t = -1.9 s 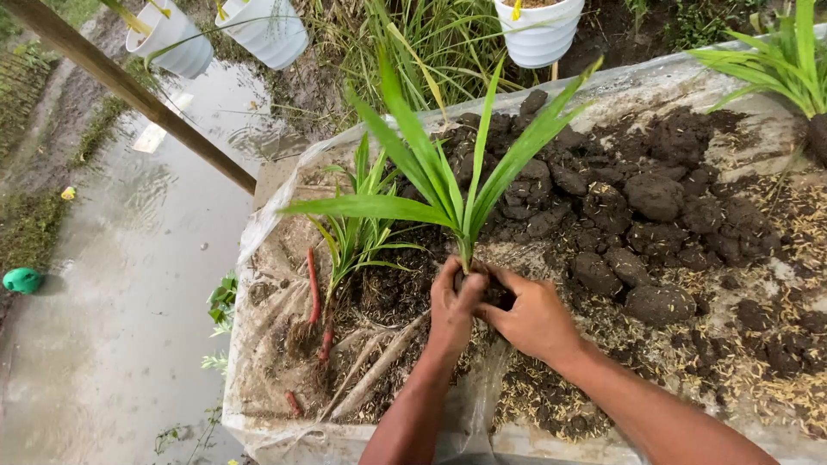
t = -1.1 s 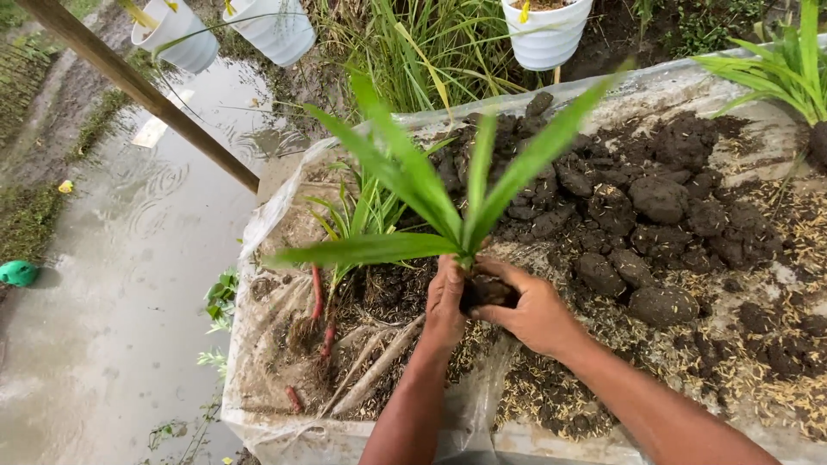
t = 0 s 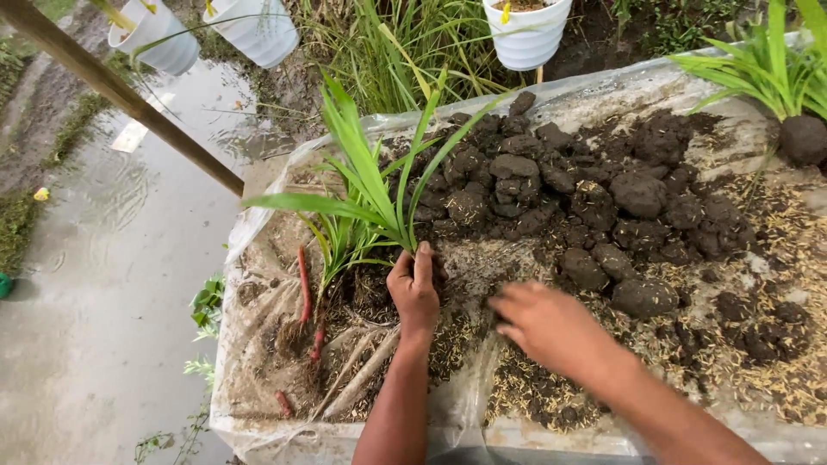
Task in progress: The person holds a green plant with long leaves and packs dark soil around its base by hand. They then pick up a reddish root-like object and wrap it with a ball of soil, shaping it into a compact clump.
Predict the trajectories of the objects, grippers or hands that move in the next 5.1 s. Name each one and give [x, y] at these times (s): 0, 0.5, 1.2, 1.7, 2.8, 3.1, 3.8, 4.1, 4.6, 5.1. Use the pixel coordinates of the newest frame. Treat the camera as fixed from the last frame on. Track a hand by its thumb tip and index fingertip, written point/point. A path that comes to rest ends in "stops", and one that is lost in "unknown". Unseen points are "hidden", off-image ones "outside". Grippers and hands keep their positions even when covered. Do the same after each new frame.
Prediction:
dark lump of soil: [583, 269] [583, 269] [583, 269] [583, 269] [583, 269] [583, 269] [583, 269] [583, 269] [583, 269] [592, 284]
small dark soil clod: [534, 221] [534, 221] [510, 213] [544, 230] hidden hidden hidden hidden hidden hidden
right hand: [497, 329]/[493, 306] [519, 319]/[503, 308] [515, 196]/[494, 193] [535, 210]/[526, 200] [663, 259]/[675, 233] [601, 280]/[618, 241] [607, 275]/[615, 241] [573, 310]/[559, 296] [551, 335]/[544, 313] [589, 271]/[571, 259]

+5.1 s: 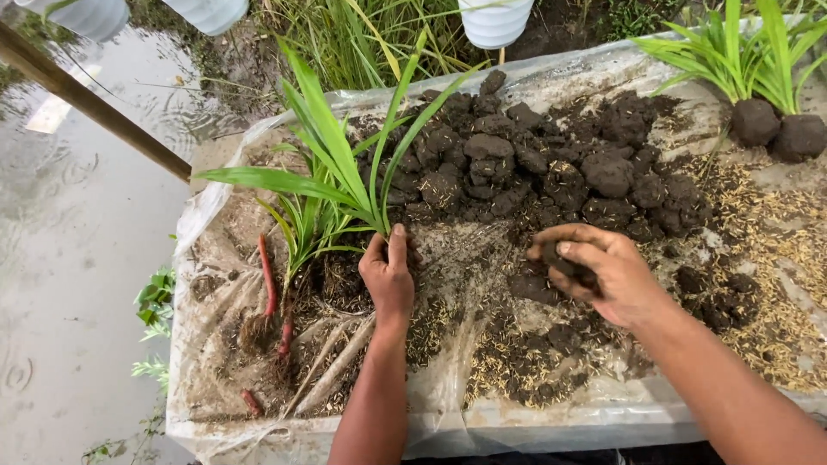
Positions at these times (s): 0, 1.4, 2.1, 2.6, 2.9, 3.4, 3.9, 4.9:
dark lump of soil: [566, 262] [529, 292] [514, 249] [519, 240] [523, 245] [524, 248] [498, 254] [476, 248]
right hand: [564, 250]/[546, 239] [530, 294]/[501, 280] [506, 210]/[519, 260] [531, 194]/[502, 227] [529, 196]/[510, 252] [530, 199]/[524, 255] [483, 238]/[476, 233] [474, 241]/[462, 223]

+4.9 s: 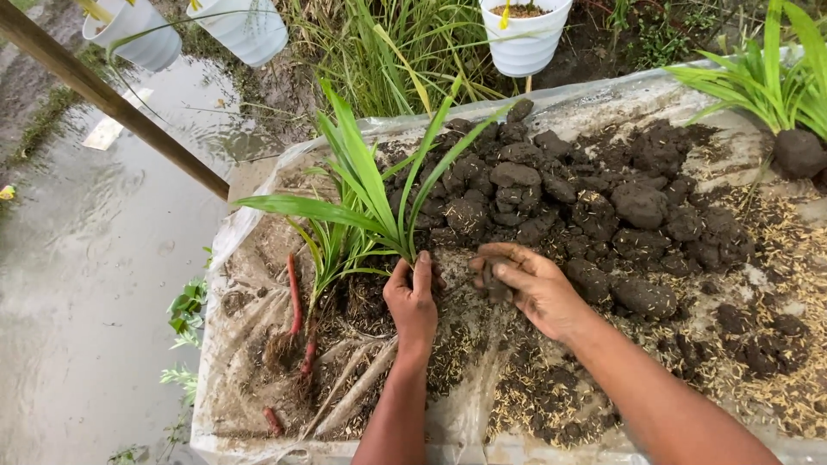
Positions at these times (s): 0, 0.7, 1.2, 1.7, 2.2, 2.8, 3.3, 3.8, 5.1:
long-leaved green plant with soil ball: [399, 226] [402, 224] [395, 225] [395, 220] [396, 217] [398, 217] [407, 231] [438, 211] [401, 236]
dark lump of soil: [499, 276] [499, 293] [498, 319] [476, 314] [488, 313] [509, 315] hidden hidden [512, 323]
left hand: [419, 258]/[437, 267] [424, 257]/[438, 267] [416, 258]/[429, 264] [423, 255]/[430, 268] [425, 254]/[433, 262] [421, 253]/[430, 257] [424, 263]/[428, 287] [453, 253]/[455, 264] [427, 265]/[434, 280]
right hand: [497, 270]/[485, 250] [487, 269]/[491, 307] [469, 308]/[500, 342] [464, 329]/[457, 292] [473, 322]/[468, 300] [492, 315]/[485, 307] unknown

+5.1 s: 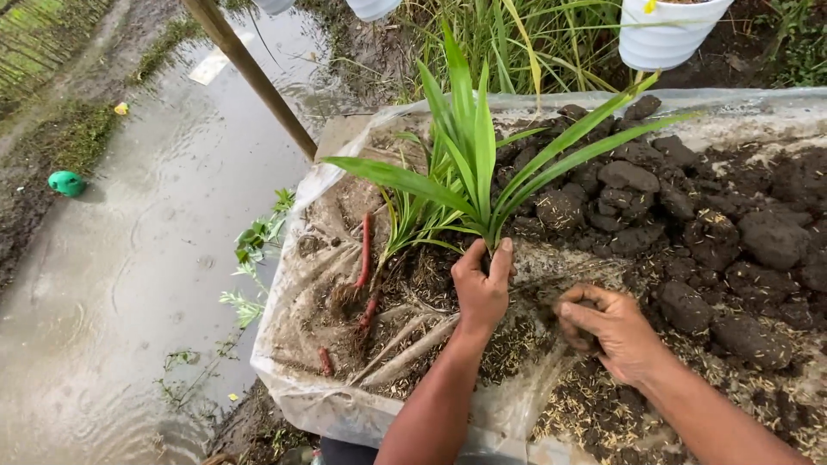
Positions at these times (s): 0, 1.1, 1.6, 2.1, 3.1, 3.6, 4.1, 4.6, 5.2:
dark lump of soil: [580, 324] [593, 315] [577, 314] [577, 298] [591, 311] [608, 318] [602, 322] [574, 315] [608, 325]
right hand: [568, 306]/[564, 308] [589, 312]/[571, 284] [571, 308]/[558, 288] [574, 321]/[561, 269] [608, 270]/[561, 290] [627, 259]/[579, 303] [599, 274]/[602, 340] [574, 301]/[562, 295] [603, 277]/[606, 324]

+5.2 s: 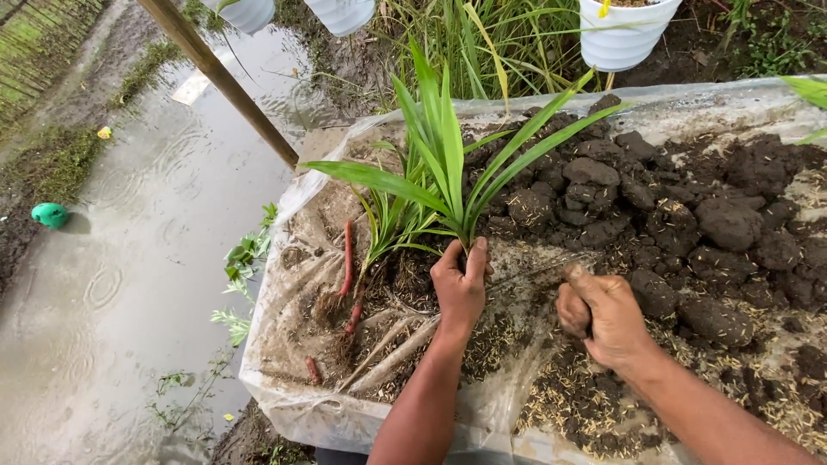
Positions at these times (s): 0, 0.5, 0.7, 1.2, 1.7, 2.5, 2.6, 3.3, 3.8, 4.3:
dark lump of soil: [580, 314] [555, 312] [551, 310] [583, 304] [549, 308] [568, 309] [548, 302] [541, 307] [567, 316] [546, 307]
right hand: [573, 268]/[578, 313] [551, 294]/[541, 288] [547, 295]/[533, 286] [576, 259]/[580, 314] [547, 300]/[532, 287] [564, 267]/[554, 308] [559, 279]/[530, 286] [538, 304]/[526, 285] [563, 267]/[575, 323] [545, 293]/[532, 287]

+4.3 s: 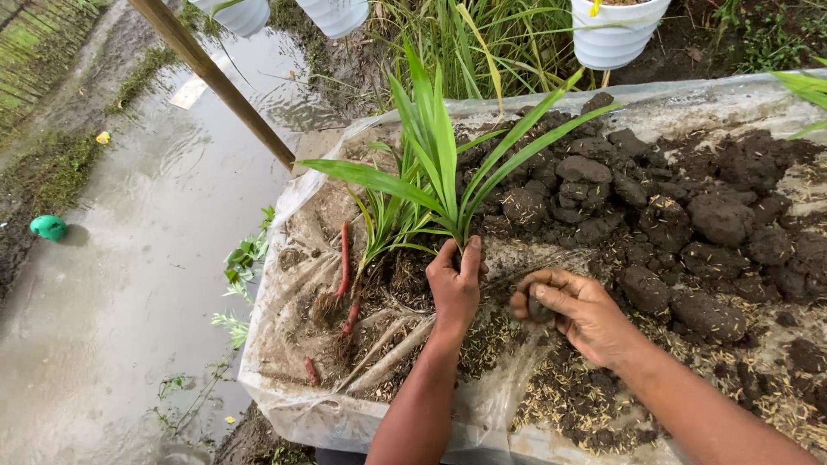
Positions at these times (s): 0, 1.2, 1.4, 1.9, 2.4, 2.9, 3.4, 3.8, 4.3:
long-leaved green plant with soil ball: [455, 207] [457, 207] [457, 208] [459, 208] [446, 206] [469, 212] [466, 215] [470, 215] [482, 219]
dark lump of soil: [541, 305] [562, 314] [554, 311] [559, 316] [522, 278] [520, 278] [508, 270] [510, 273] [521, 283]
left hand: [471, 241]/[481, 252] [474, 240]/[484, 252] [475, 241]/[484, 254] [477, 242]/[486, 255] [460, 244]/[484, 252] [513, 266]/[506, 251] [523, 271]/[499, 252] [517, 274]/[502, 252] [534, 282]/[510, 256]
right hand: [540, 291]/[527, 286] [546, 286]/[533, 284] [542, 288]/[526, 288] [541, 279]/[560, 333] [524, 308]/[532, 254] [520, 301]/[533, 248] [519, 300]/[525, 250] [521, 299]/[525, 258] [516, 298]/[518, 258]

